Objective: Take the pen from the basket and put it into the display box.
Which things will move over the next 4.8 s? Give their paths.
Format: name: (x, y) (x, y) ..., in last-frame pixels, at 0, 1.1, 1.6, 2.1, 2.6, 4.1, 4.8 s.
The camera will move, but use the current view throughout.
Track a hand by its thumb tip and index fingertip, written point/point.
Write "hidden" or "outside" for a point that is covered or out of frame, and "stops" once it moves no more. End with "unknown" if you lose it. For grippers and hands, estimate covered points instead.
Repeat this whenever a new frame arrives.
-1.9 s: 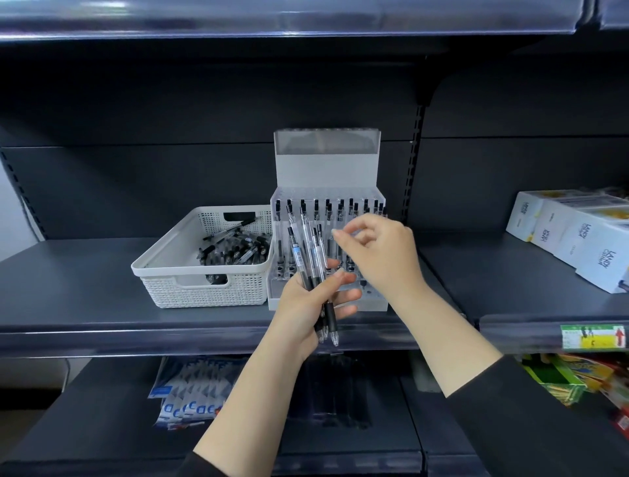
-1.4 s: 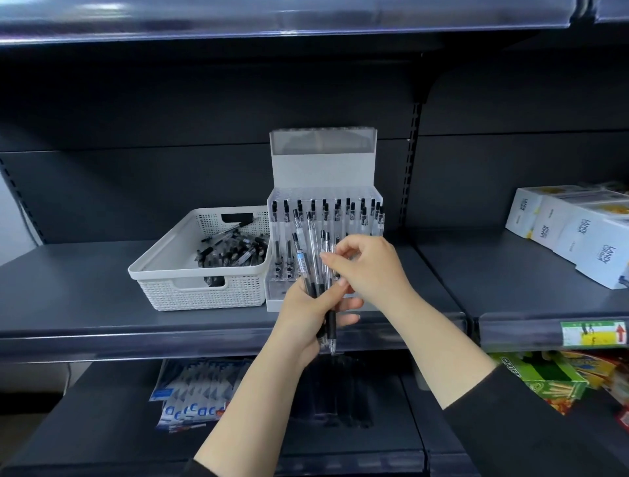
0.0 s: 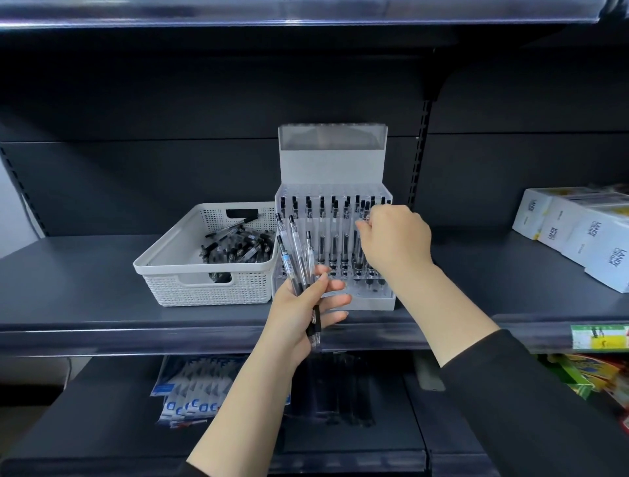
small bunch of clear black pens: (302, 273) (315, 275) (305, 274) (287, 273) (286, 272) (288, 264) (287, 273)
clear pen with black grip: hidden (331, 277) (337, 266) (368, 223) (361, 228) (356, 236) hidden
left hand: (327, 272)/(331, 269) (345, 272)/(356, 272) (335, 272)/(340, 264) (319, 275)/(325, 266) (319, 271)/(323, 264) (321, 266)/(324, 258) (314, 263)/(326, 258)
right hand: (363, 215)/(380, 235) (317, 252)/(331, 266) (338, 231)/(337, 238) (388, 201)/(382, 204) (373, 203)/(369, 209) (342, 221)/(350, 200) (335, 213)/(333, 219)

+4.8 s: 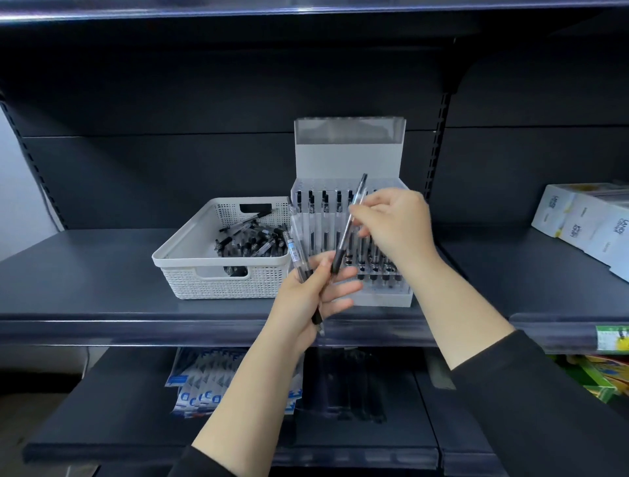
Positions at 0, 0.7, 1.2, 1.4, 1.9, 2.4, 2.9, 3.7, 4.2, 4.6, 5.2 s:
small bunch of clear black pens: (304, 268) (282, 262) (279, 261) (277, 261) (276, 260) (308, 267) (306, 275) hidden hidden hidden hidden
clear pen with black grip: (348, 227) (363, 220) (355, 228) (354, 234) (350, 237) hidden hidden hidden hidden hidden hidden
clear pen with black grip: hidden hidden hidden hidden hidden (311, 246) (332, 245) (349, 227) (337, 234) (337, 236) (334, 240)
clear pen with blue label: hidden hidden hidden hidden hidden hidden (306, 275) (270, 275) stops
left hand: (331, 257)/(343, 253) (308, 258)/(321, 253) (305, 257)/(318, 252) (303, 257)/(316, 252) (301, 255)/(313, 250) (337, 267)/(350, 265) (329, 254)/(349, 255) (291, 257)/(306, 257) (289, 257)/(304, 254) (287, 255)/(303, 253) (284, 255)/(301, 250)
right hand: (354, 208)/(351, 213) (365, 201)/(367, 203) (358, 209)/(359, 213) (355, 216)/(355, 223) (360, 219)/(366, 236) (307, 218)/(317, 217) (331, 214)/(332, 216) (353, 210)/(356, 214) (343, 213)/(354, 226) (349, 214)/(354, 229) (346, 220)/(347, 238)

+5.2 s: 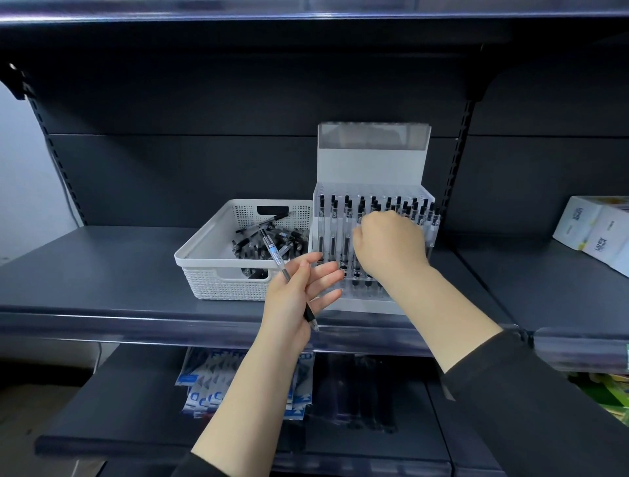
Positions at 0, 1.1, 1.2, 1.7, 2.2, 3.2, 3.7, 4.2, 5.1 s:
clear pen with blue label: (288, 276) (345, 260) (347, 258) (361, 222) (346, 235) hidden hidden hidden hidden
large bunch of clear black pens: hidden hidden hidden hidden hidden (263, 248) (263, 248) (247, 249) (250, 254)
left hand: (306, 258)/(323, 254) (344, 268)/(355, 261) (343, 268)/(354, 261) (302, 271)/(317, 267) (296, 270)/(311, 268) (223, 190)/(234, 190) (237, 216)/(239, 224) (233, 207)/(238, 241) (234, 228)/(242, 244)
right hand: (369, 226)/(371, 245) (340, 222)/(351, 211) (344, 217)/(351, 212) (366, 192)/(368, 192) (349, 209)/(342, 192) (292, 199)/(285, 193) (261, 206)/(260, 212) (239, 234)/(243, 244) (232, 252)/(242, 251)

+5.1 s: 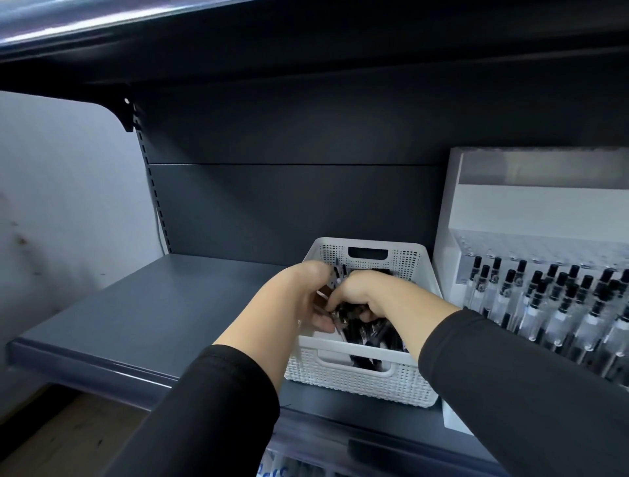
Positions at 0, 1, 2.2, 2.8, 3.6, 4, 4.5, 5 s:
large bunch of clear black pens: (341, 310) (336, 258) (335, 283) (352, 239) (474, 303) (493, 329) (481, 345) (454, 356)
clear pen with black grip: hidden hidden hidden hidden (554, 308) (580, 327) (579, 355) (550, 342)
left hand: (325, 277)/(336, 300) (318, 200)/(343, 210) (354, 275)/(356, 251) (372, 239)/(384, 264) (577, 319)/(584, 319) (617, 365)/(604, 359) (596, 386)/(574, 379) (541, 396)/(526, 375)
right hand: (323, 309)/(332, 305) (320, 274)/(321, 237) (317, 302)/(308, 274) (323, 217)/(324, 219) (516, 244)/(507, 254) (568, 267)/(558, 250) (558, 279)/(584, 271) (537, 278)/(564, 252)

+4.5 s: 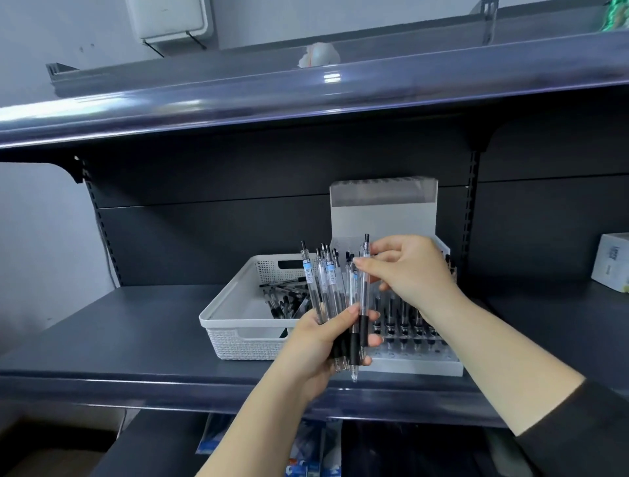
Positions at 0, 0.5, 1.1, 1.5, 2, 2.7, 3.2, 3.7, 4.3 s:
large bunch of clear black pens: (334, 305) (320, 316) (306, 315) (289, 308) stops
clear pen with black grip: (365, 295) (352, 291) (354, 275) (354, 267) (352, 278) (349, 295) stops
left hand: (364, 307)/(373, 312) (346, 320)/(352, 316) (332, 316)/(335, 313) (315, 307)/(319, 303) (316, 302)/(318, 299) stops
right hand: (351, 256)/(363, 250) (346, 258)/(350, 241) (359, 246)/(361, 233) (352, 242)/(359, 230) (347, 247)/(351, 234) (344, 268)/(346, 269) (347, 260)/(346, 262) (353, 262)/(354, 271) (333, 260)/(340, 257)

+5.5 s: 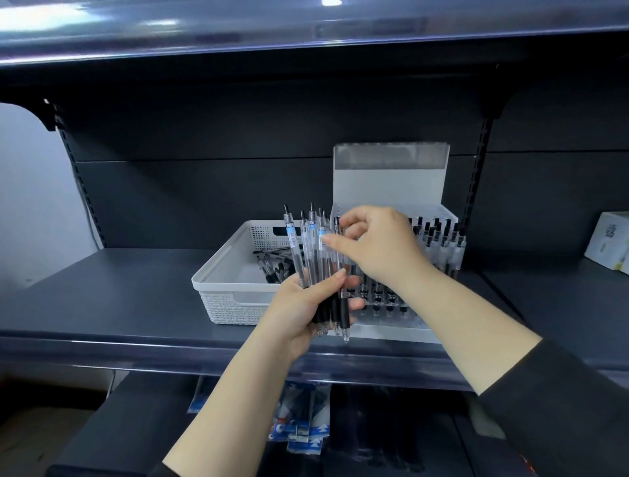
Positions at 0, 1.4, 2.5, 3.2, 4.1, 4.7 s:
large bunch of clear black pens: (319, 271) (280, 274) (280, 274) (372, 295) (380, 293) (380, 290)
clear pen with black grip: (341, 278) (347, 248) (339, 260) hidden hidden hidden
clear pen with black grip: hidden hidden hidden (394, 301) (481, 253) (462, 272)
left hand: (348, 272)/(352, 270) (310, 273)/(311, 271) (311, 272)/(312, 270) (412, 297)/(415, 296) (417, 295)/(419, 295) (417, 293)/(419, 291)
right hand: (321, 231)/(335, 222) (355, 221)/(350, 205) (343, 235)/(339, 223) (376, 269)/(383, 261) (485, 230)/(493, 231) (465, 253)/(467, 252)

